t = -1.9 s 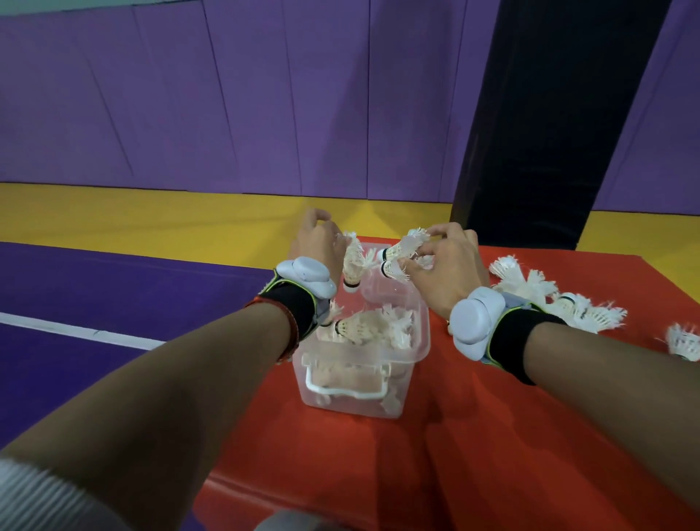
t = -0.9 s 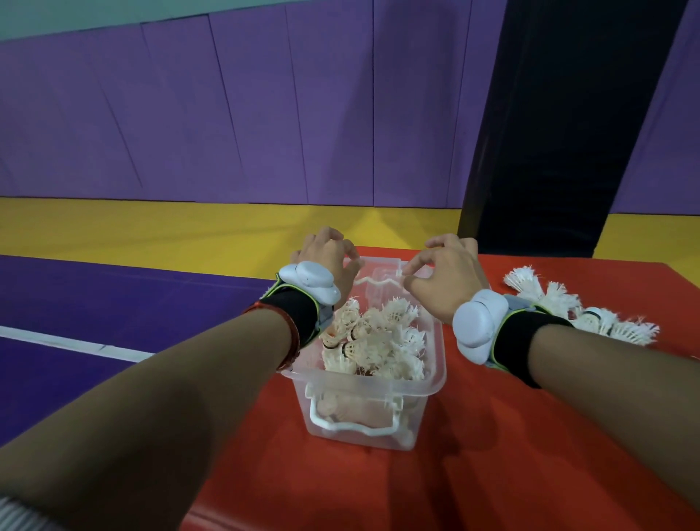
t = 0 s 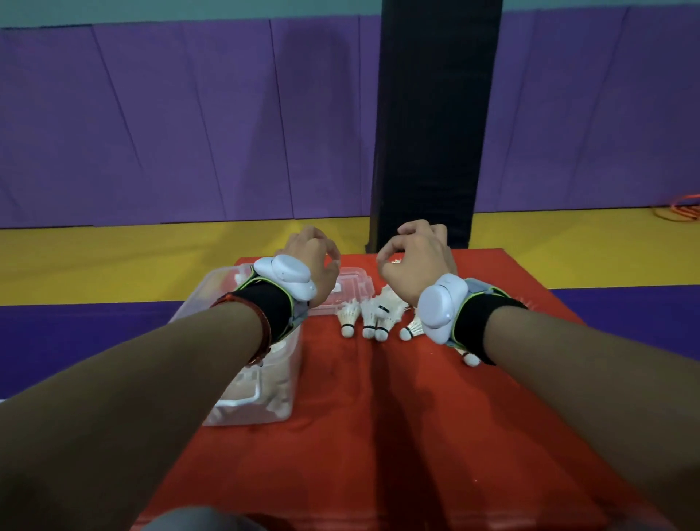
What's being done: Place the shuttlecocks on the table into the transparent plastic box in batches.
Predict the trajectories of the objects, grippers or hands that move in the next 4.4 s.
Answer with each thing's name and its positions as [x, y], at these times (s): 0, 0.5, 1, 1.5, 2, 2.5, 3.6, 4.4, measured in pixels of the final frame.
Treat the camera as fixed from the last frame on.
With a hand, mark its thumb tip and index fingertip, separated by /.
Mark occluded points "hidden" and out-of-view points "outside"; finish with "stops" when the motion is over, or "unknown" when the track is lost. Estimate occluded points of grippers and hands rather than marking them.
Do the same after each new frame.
bunch of white shuttlecocks: [371, 317] [371, 317] [371, 317] [371, 317] [381, 318] [378, 332] [374, 376] [359, 374]
bunch of white shuttlecocks: [413, 325] [413, 325] [413, 325] [413, 325] [412, 320] [405, 326] [407, 371] [425, 386]
left hand: [334, 260]/[336, 262] [386, 291]/[393, 288] [384, 310]/[377, 297] [387, 330]/[368, 306] [390, 330]/[375, 306] [379, 350]/[374, 316] [387, 399]/[379, 353] [379, 376]/[346, 363]
right hand: [384, 261]/[377, 263] [455, 284]/[446, 287] [449, 315]/[442, 311] [426, 330]/[421, 303] [413, 322]/[416, 291] [408, 338]/[406, 312] [412, 392]/[417, 341] [429, 391]/[441, 395]

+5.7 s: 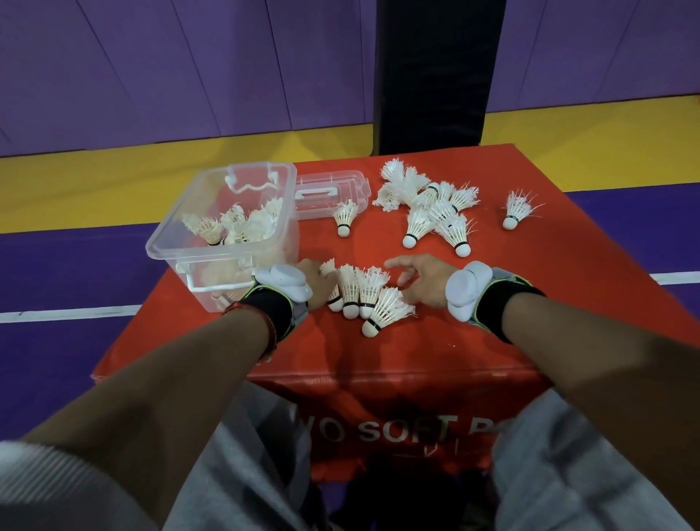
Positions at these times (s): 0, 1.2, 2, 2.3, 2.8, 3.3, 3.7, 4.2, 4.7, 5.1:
bunch of white shuttlecocks: [341, 289] [346, 303] [343, 322] [338, 316] [334, 296] [341, 260] [288, 182] [211, 173] [209, 214] [203, 224]
bunch of white shuttlecocks: [382, 301] [388, 308] [388, 323] [392, 316] [405, 292] [405, 248] [361, 195] [281, 179] [257, 203] [242, 215]
left hand: [336, 270]/[320, 288] [328, 290]/[350, 266] [330, 310]/[339, 299] [326, 309]/[323, 305] [327, 290]/[304, 296] [326, 253]/[307, 260] [262, 176]/[253, 183] [191, 169]/[181, 172] [185, 200]/[185, 194] [190, 214]/[188, 198]
right hand: [407, 298]/[386, 266] [415, 294]/[391, 281] [415, 309]/[390, 302] [413, 312]/[394, 304] [415, 289]/[427, 291] [420, 242]/[428, 243] [382, 189]/[392, 175] [297, 175]/[306, 172] [266, 194]/[267, 182] [249, 205]/[249, 187]

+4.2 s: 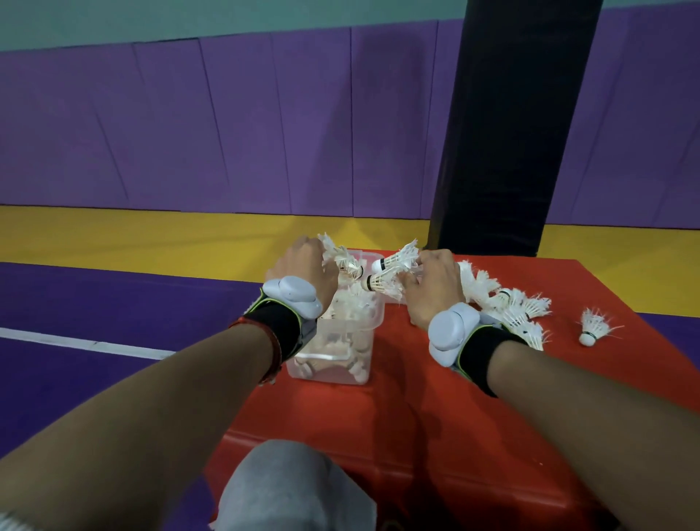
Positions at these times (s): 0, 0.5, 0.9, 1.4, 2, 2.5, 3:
bunch of white shuttlecocks: [341, 261] [321, 290] [316, 297] [320, 300] [326, 305] [338, 304] hidden
bunch of white shuttlecocks: [392, 272] [362, 286] [349, 295] [349, 296] [347, 298] [355, 292] hidden
left hand: [329, 256]/[318, 256] [307, 276]/[306, 271] [310, 288]/[309, 275] [307, 293]/[308, 286] [324, 293]/[325, 281] [334, 297]/[337, 287] [362, 272]/[367, 266]
right hand: [407, 270]/[413, 269] [372, 281]/[373, 270] [357, 288]/[359, 272] [366, 299]/[360, 287] [350, 304]/[352, 299] [350, 309]/[350, 301] [407, 278]/[395, 267]

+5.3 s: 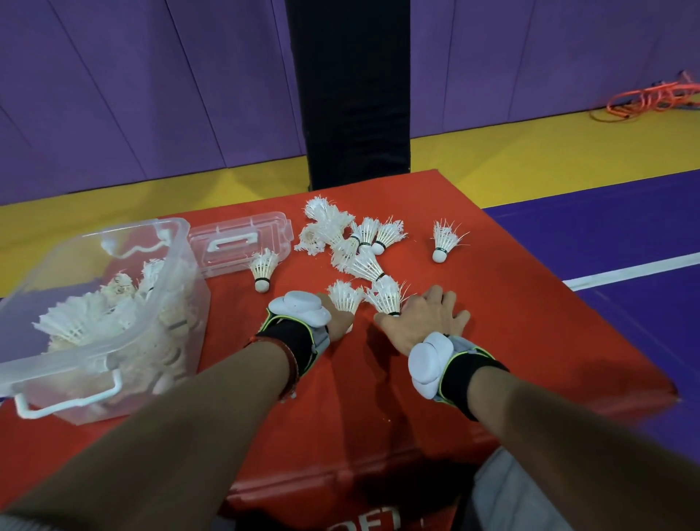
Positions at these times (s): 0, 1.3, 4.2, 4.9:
bunch of white shuttlecocks: [345, 299] [338, 336] [319, 342] [295, 292]
bunch of white shuttlecocks: [386, 297] [380, 326] [379, 327] [360, 294]
left hand: [341, 321]/[334, 321] [325, 261]/[323, 250] [317, 284]/[318, 314] [281, 273]/[277, 294]
right hand: [380, 312]/[407, 323] [375, 253]/[372, 241] [364, 272]/[381, 299] [363, 280]/[373, 291]

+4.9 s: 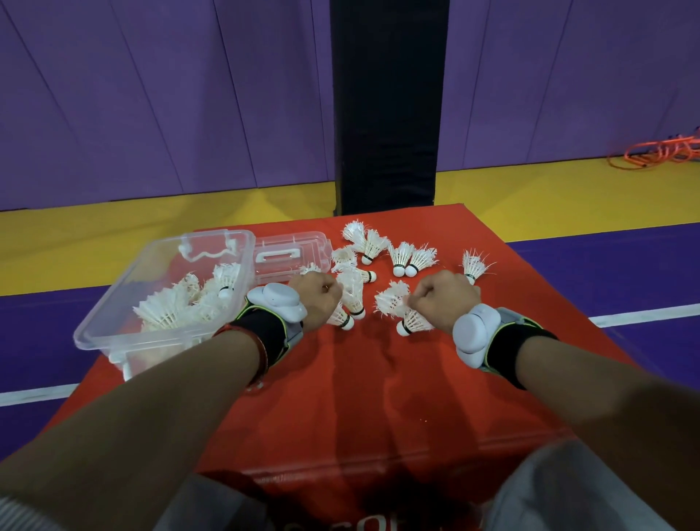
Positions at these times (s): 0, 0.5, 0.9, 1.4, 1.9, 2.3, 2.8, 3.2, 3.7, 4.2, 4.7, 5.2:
bunch of white shuttlecocks: [347, 301] [335, 320] [318, 263] [192, 185] [132, 218] [147, 228] [178, 238] [188, 259] stops
bunch of white shuttlecocks: [401, 308] [381, 330] [354, 285] [260, 228] [190, 238] [196, 244] [214, 266] [218, 260] stops
left hand: [337, 284]/[332, 302] [324, 310]/[319, 323] [306, 264]/[306, 270] [186, 199]/[190, 197] [134, 235]/[136, 224] [146, 237]/[150, 233] [165, 238]/[175, 246] [163, 246]/[174, 229] [208, 230]/[222, 233] [304, 226]/[310, 226] [373, 248]/[378, 241] [395, 264]/[395, 253]
right hand: [407, 296]/[415, 306] [398, 328]/[397, 334] [374, 289]/[376, 295] [277, 231]/[281, 239] [199, 237]/[206, 242] [201, 242]/[204, 246] [193, 234]/[198, 249] [218, 215]/[227, 240] [278, 215]/[277, 226] [377, 221]/[371, 223] [459, 242]/[453, 240] [469, 269]/[470, 259]

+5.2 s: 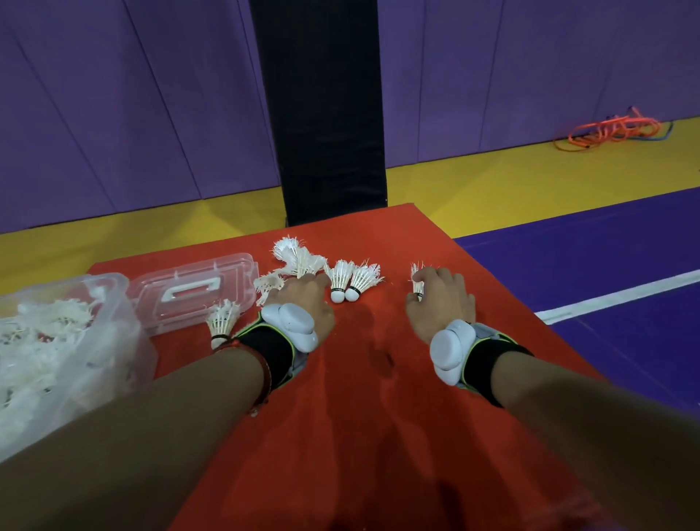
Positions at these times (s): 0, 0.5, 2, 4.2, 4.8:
bunch of white shuttlecocks: [340, 280] hidden [262, 338] [213, 331] [167, 281]
bunch of white shuttlecocks: [418, 282] [422, 285] [348, 329] [264, 313] [221, 267]
left hand: [323, 296]/[324, 280] [366, 275]/[359, 254] [280, 345]/[253, 357] [229, 348]/[208, 358] [176, 293]/[147, 304]
right hand: [415, 291]/[416, 277] [421, 280]/[435, 261] [332, 315]/[349, 303] [283, 317]/[283, 315] [247, 280]/[246, 277]

